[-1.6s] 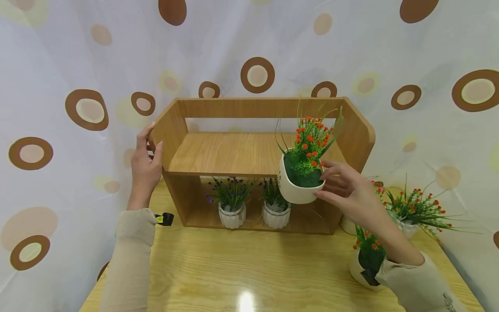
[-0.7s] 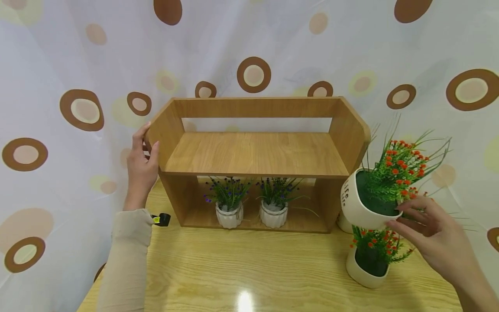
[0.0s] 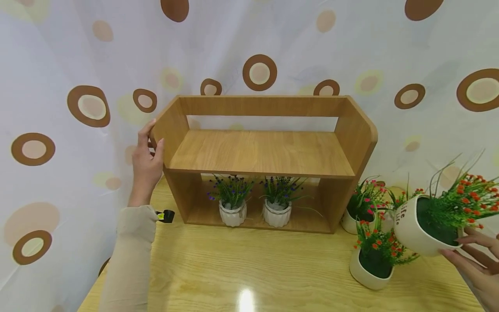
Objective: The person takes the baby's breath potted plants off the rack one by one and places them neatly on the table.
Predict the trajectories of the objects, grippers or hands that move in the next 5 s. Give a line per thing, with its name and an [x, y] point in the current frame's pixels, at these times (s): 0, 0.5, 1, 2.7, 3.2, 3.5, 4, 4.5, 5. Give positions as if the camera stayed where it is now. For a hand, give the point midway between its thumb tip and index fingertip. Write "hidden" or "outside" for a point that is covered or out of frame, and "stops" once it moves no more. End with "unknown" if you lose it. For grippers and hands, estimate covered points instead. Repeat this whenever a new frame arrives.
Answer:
orange flowers in cream pot with lettering: [438, 218] [452, 231] [445, 241] hidden [419, 253] stops
right hand: [449, 235] [462, 245] [458, 252] unknown

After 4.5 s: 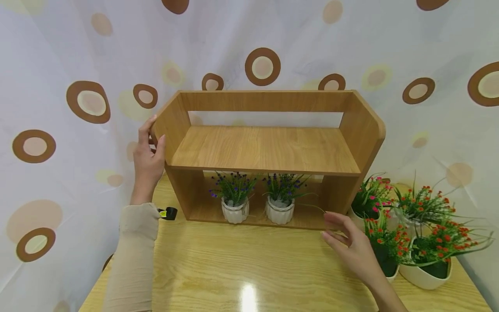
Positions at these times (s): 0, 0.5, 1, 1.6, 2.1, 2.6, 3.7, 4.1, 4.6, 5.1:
purple flowers in white ribbed pot: [281, 199] [281, 199] [281, 200] [285, 202] [296, 210] [306, 222] [316, 244] [314, 248] stops
right hand: [327, 220] [296, 212] [287, 203] [288, 206] [300, 213] [309, 226] [320, 246] [318, 248] stops

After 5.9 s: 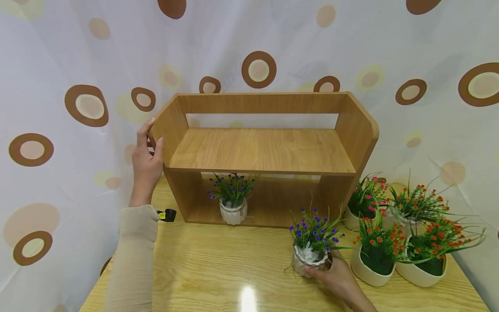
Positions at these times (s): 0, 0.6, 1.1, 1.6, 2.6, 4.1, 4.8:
left hand: [168, 129] [168, 129] [168, 129] [168, 129] [168, 129] [196, 169] [217, 199]
right hand: [316, 251] [316, 251] [323, 235] [355, 194] [372, 128] [371, 133] [370, 133]

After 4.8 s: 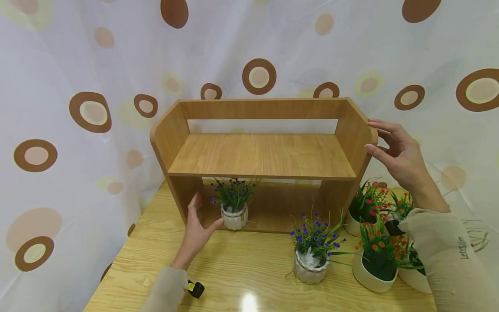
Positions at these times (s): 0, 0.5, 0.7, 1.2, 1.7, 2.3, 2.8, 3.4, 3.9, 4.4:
purple flowers in white ribbed pot: [234, 205] [234, 205] [234, 206] [234, 206] [235, 206] [242, 217] [248, 229] [252, 241] [254, 245] [255, 247]
left hand: [218, 203] [231, 208] [235, 206] [241, 207] [243, 210] [249, 220] [256, 231] [261, 239] [262, 243] [262, 245]

